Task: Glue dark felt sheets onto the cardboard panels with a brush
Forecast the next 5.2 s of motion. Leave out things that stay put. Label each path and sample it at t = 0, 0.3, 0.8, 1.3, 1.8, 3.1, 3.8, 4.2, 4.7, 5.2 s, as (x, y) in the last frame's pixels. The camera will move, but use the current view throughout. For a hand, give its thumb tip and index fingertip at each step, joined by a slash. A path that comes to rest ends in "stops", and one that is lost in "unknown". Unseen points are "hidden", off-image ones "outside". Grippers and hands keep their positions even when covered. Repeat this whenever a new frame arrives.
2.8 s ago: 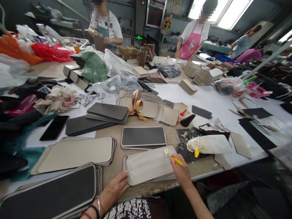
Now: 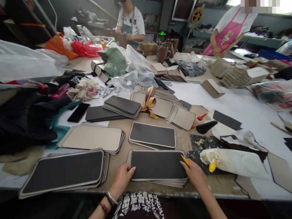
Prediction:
yellow-handled glue brush: (186, 162) (186, 160) (187, 161) (189, 161) (188, 161) (185, 164) (185, 166) (186, 165) (184, 164) (144, 147)
dark felt sheet: (158, 165) (159, 164) (158, 166) (158, 166) (157, 166) (151, 164) (152, 165) (152, 166) (151, 166) (103, 163)
beige cardboard panel: (158, 165) (158, 165) (158, 165) (158, 165) (156, 167) (151, 165) (151, 166) (152, 166) (151, 166) (102, 163)
left hand: (134, 168)/(129, 174) (135, 168)/(130, 174) (135, 168)/(130, 174) (136, 168)/(130, 172) (129, 165)/(126, 166) (127, 162)/(126, 164) (128, 161)/(125, 164) (126, 160)/(124, 164) (127, 158)/(124, 164) (61, 170)/(64, 173)
right hand: (182, 162)/(185, 167) (183, 162)/(185, 165) (183, 162)/(185, 166) (184, 162)/(187, 166) (183, 163)/(184, 167) (180, 165)/(183, 169) (181, 167)/(182, 170) (178, 166)/(181, 171) (177, 167)/(182, 174) (134, 152)/(142, 156)

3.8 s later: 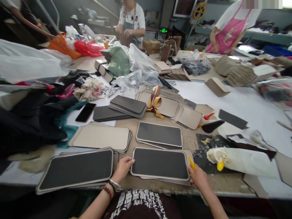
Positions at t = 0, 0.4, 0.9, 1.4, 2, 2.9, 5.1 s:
yellow-handled glue brush: (193, 165) (193, 163) (191, 163) (153, 146) (118, 159) (157, 155) hidden
dark felt sheet: (160, 164) (161, 164) (160, 164) (119, 160) (85, 170) (80, 167) (80, 167)
beige cardboard panel: (160, 164) (160, 165) (159, 165) (117, 161) (83, 170) (80, 168) (80, 168)
left hand: (137, 159)/(134, 163) (135, 158)/(133, 162) (135, 157)/(133, 162) (76, 168)/(78, 171) (40, 172)/(43, 176) (136, 174)/(140, 170) unknown
right hand: (189, 166)/(190, 169) (185, 165)/(189, 170) (185, 166)/(190, 172) (143, 151)/(150, 154) (109, 164)/(117, 166) (153, 152)/(153, 154) unknown

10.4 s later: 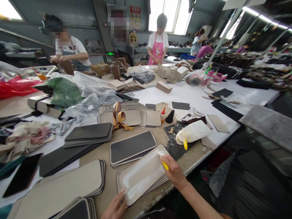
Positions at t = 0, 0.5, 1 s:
yellow-handled glue brush: (164, 163) (168, 165) (140, 185)
right hand: (165, 162)/(159, 160) (167, 167)/(162, 164) (136, 187)/(134, 186)

